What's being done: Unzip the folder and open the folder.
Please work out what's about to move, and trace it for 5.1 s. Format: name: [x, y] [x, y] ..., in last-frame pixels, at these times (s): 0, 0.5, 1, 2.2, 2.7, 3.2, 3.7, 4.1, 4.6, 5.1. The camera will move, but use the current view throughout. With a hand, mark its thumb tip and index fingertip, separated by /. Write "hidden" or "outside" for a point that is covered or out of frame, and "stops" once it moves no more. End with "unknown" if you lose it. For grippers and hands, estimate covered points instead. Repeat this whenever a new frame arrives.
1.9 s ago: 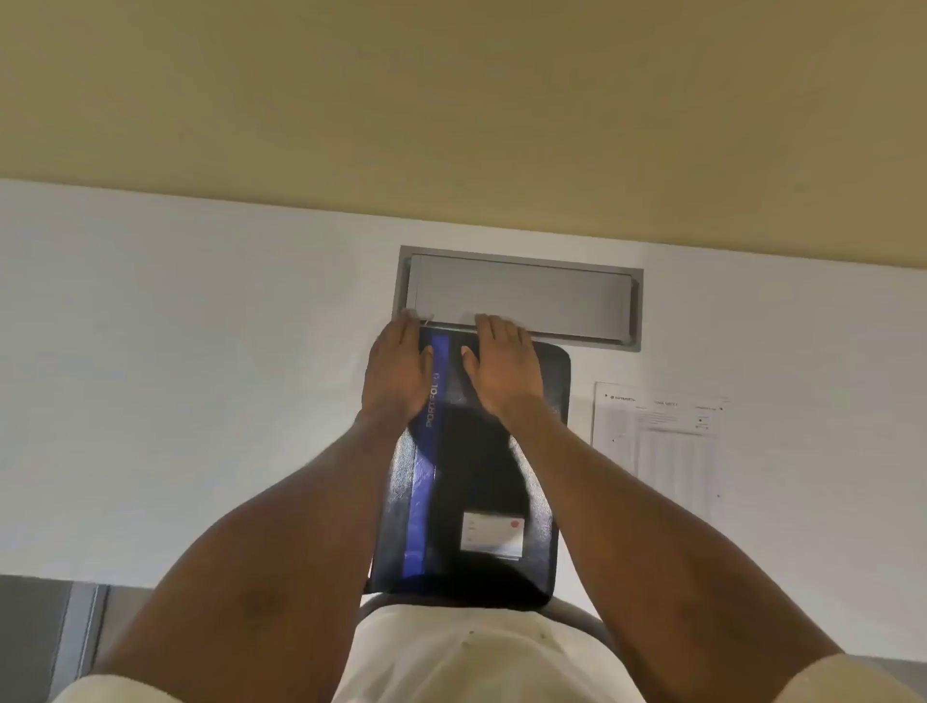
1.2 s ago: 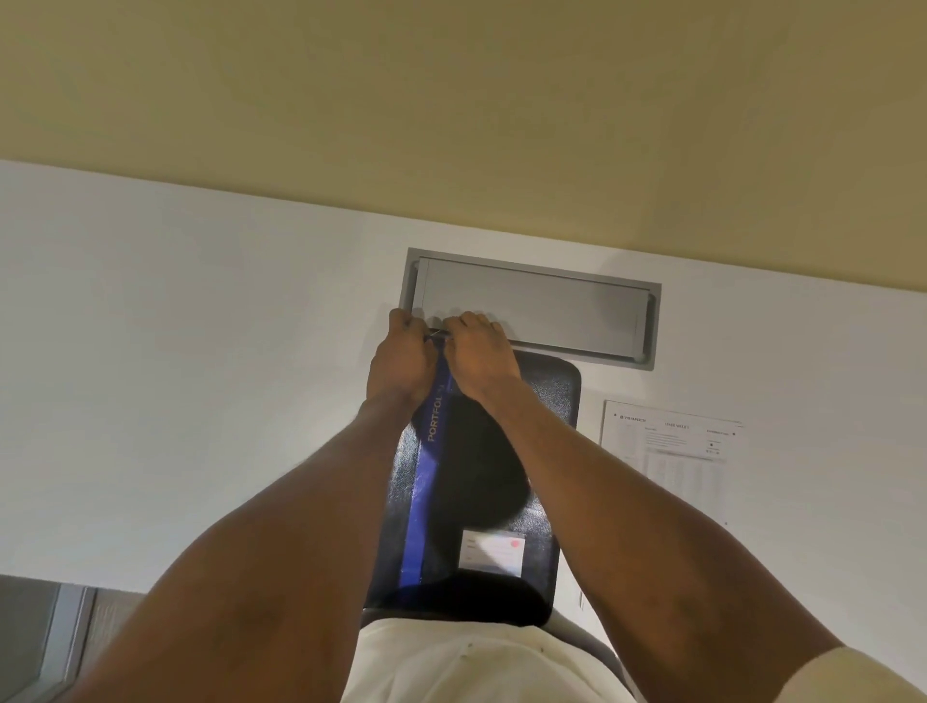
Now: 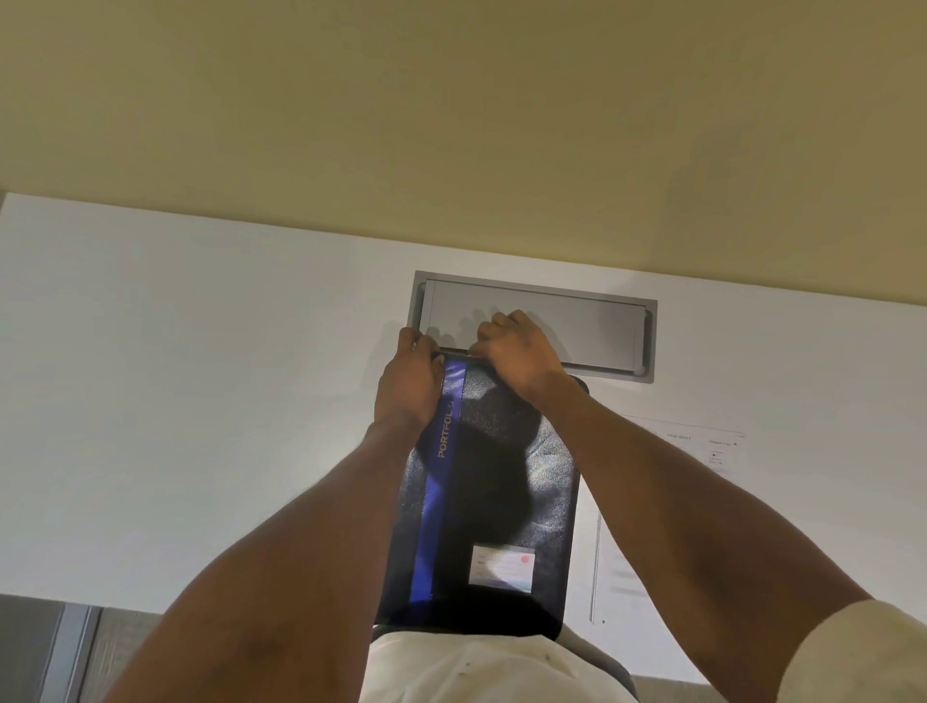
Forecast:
left hand: [436, 352]/[434, 354] [431, 355]/[427, 357] [427, 354]/[421, 355] [580, 532]/[562, 454] [577, 533]/[566, 464] [574, 544]/[572, 478] [511, 647]/[541, 565] [527, 641]/[546, 558] [524, 645]/[546, 563] [523, 647]/[547, 572]
right hand: [492, 354]/[475, 350] [574, 377]/[556, 364] [605, 422]/[593, 410] [598, 462]/[586, 451] [590, 539]/[580, 519] [574, 614]/[567, 591] [582, 597]/[572, 580] [578, 634]/[575, 617] [477, 664]/[478, 655] [411, 659]/[415, 659]

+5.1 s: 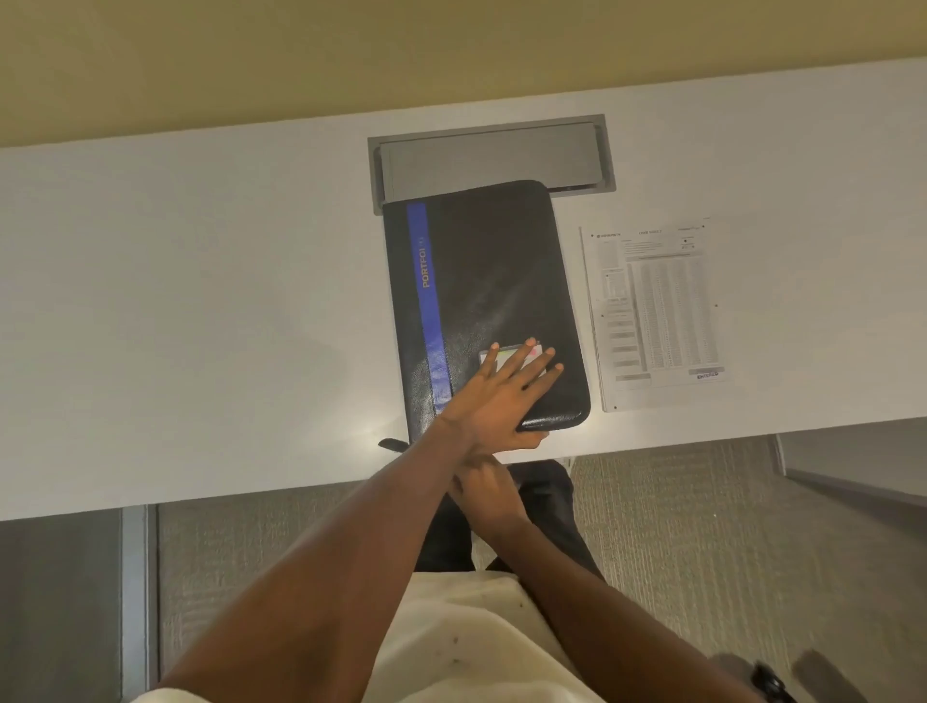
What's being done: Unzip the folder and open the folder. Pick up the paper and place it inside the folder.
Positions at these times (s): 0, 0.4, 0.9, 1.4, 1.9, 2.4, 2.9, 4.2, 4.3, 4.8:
black zippered portfolio folder: [485, 312] [484, 313] [464, 316] [430, 321] [386, 336] stops
left hand: [545, 432]/[552, 366] [544, 430]/[555, 364] [487, 268]/[460, 226] [330, 238]/[320, 200] [187, 310]/[181, 290] [255, 372]/[229, 343] [253, 380]/[238, 355] [596, 305]/[581, 264] [607, 309]/[593, 269] [637, 313]/[599, 284]
right hand: [447, 479]/[451, 477] [609, 368]/[594, 362] [538, 317]/[537, 305] [397, 361]/[391, 318] [474, 375]/[477, 322] [476, 376]/[477, 324] [483, 377]/[492, 327] [706, 281]/[727, 257] [714, 281]/[735, 261] [715, 305]/[723, 285]

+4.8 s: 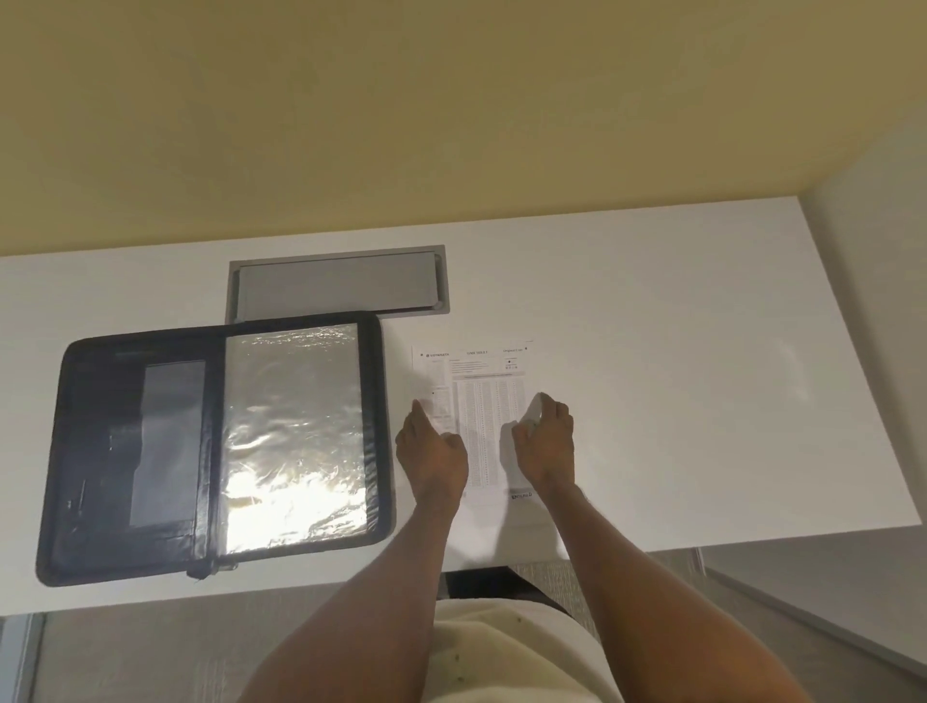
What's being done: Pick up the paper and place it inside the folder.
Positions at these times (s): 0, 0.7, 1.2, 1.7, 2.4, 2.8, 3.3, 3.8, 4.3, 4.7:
printed paper sheets: [478, 431] [483, 434] [473, 409] [473, 389] [493, 408] [500, 410] [450, 418] [385, 393] [368, 363] [362, 357]
left hand: [447, 433]/[416, 403] [429, 418]/[423, 407] [408, 395]/[415, 379] [439, 396]/[437, 365] [458, 415]/[447, 386] [465, 426]/[451, 394] [419, 436]/[427, 408] [304, 392]/[312, 385] [219, 335]/[233, 313] [221, 341]/[232, 325]
right hand: [523, 427]/[537, 406] [527, 417]/[543, 400] [511, 398]/[501, 380] [514, 391]/[509, 384] [514, 418]/[520, 396] [515, 424]/[523, 402] [495, 413]/[485, 395] [420, 391]/[415, 372] [395, 358]/[393, 351] [389, 355]/[386, 347]

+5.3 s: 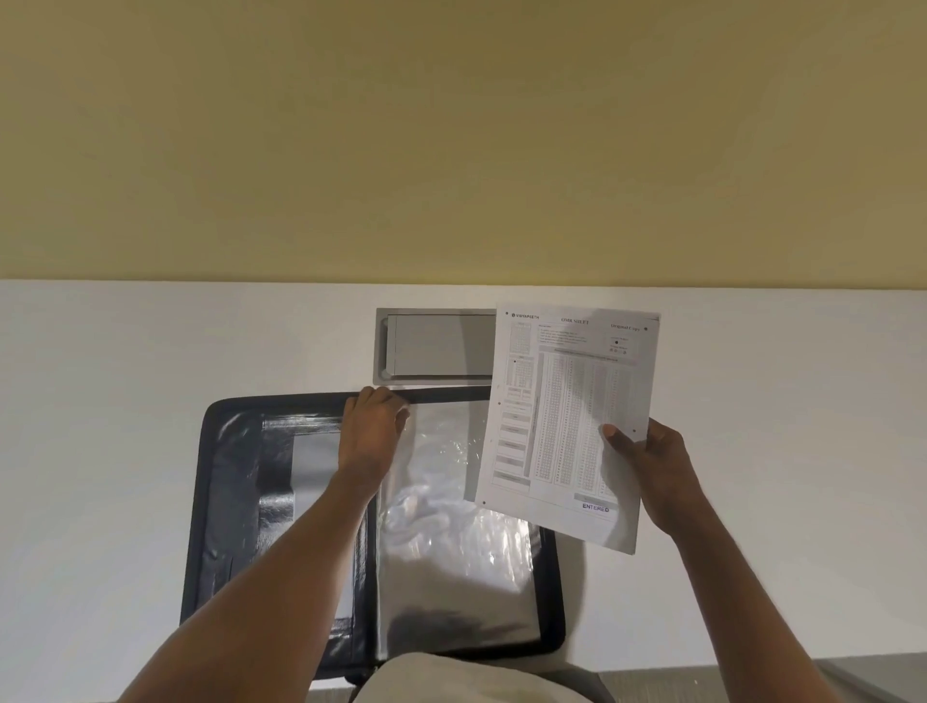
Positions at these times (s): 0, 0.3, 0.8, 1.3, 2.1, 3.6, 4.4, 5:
printed paper sheets: [568, 425] [576, 415] [574, 363] [455, 303] [424, 334] [426, 351] [432, 369] [438, 384]
left hand: [400, 414]/[404, 410] [404, 419]/[405, 416] [439, 416]/[443, 413] [436, 429]/[442, 417] [470, 433]/[470, 428] [500, 454]/[505, 445] [496, 435]/[507, 419] [506, 410]/[506, 409]
right hand: [609, 428]/[600, 417] [613, 424]/[604, 414] [614, 378]/[608, 374] [507, 300]/[501, 292] [462, 328]/[456, 312] [458, 348]/[457, 339] [463, 367]/[463, 364] [489, 359]/[488, 357]

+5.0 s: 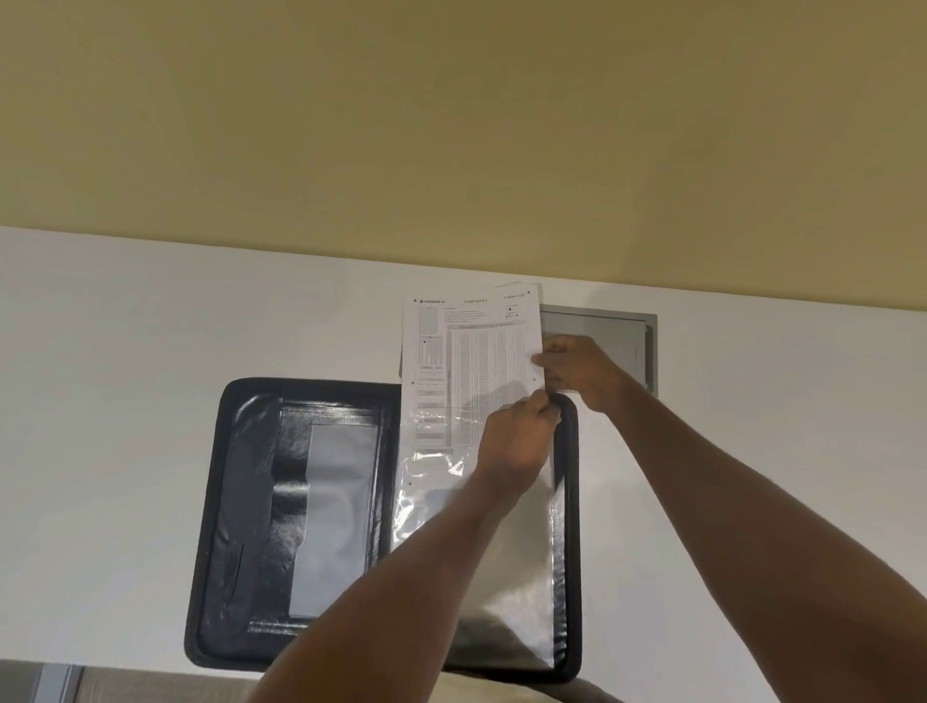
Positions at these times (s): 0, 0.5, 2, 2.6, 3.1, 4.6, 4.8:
printed paper sheets: [472, 386] [471, 416] [474, 514] [473, 541] [491, 555] stops
left hand: [546, 423]/[546, 421] [546, 403]/[549, 403] [543, 428]/[545, 427] [492, 442]/[492, 440] [423, 431]/[427, 417] [244, 484]/[224, 467] [245, 473]/[216, 449]
right hand: [532, 364]/[531, 361] [530, 391]/[534, 381] [492, 377]/[509, 408] [506, 420]/[542, 425] [551, 426]/[554, 423] [542, 595]/[560, 543] [553, 592]/[573, 540]

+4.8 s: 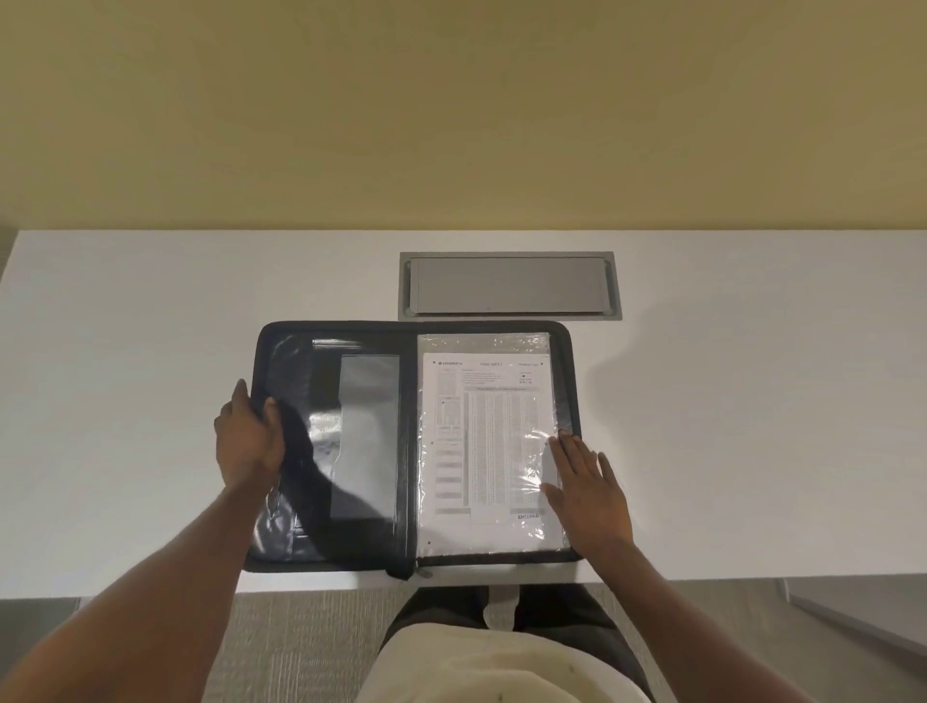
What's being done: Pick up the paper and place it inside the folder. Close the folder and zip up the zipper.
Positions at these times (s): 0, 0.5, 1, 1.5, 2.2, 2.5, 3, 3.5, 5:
black zippered portfolio folder: [408, 444] [420, 443] [456, 452] [516, 445] [516, 438] stops
left hand: [268, 402]/[241, 387] [252, 374]/[250, 378] [327, 342]/[342, 338] [459, 422]/[463, 383] [505, 482]/[491, 420] [507, 480]/[491, 420] [480, 490]/[467, 437] [443, 563]/[432, 543] [427, 567]/[430, 557]
right hand: [546, 481]/[558, 437] [539, 481]/[545, 437] [463, 472]/[475, 429] [510, 452]/[532, 389] [566, 480]/[592, 432] [563, 477]/[591, 434] [524, 503]/[547, 448] [464, 569]/[467, 572] [539, 614]/[531, 601]

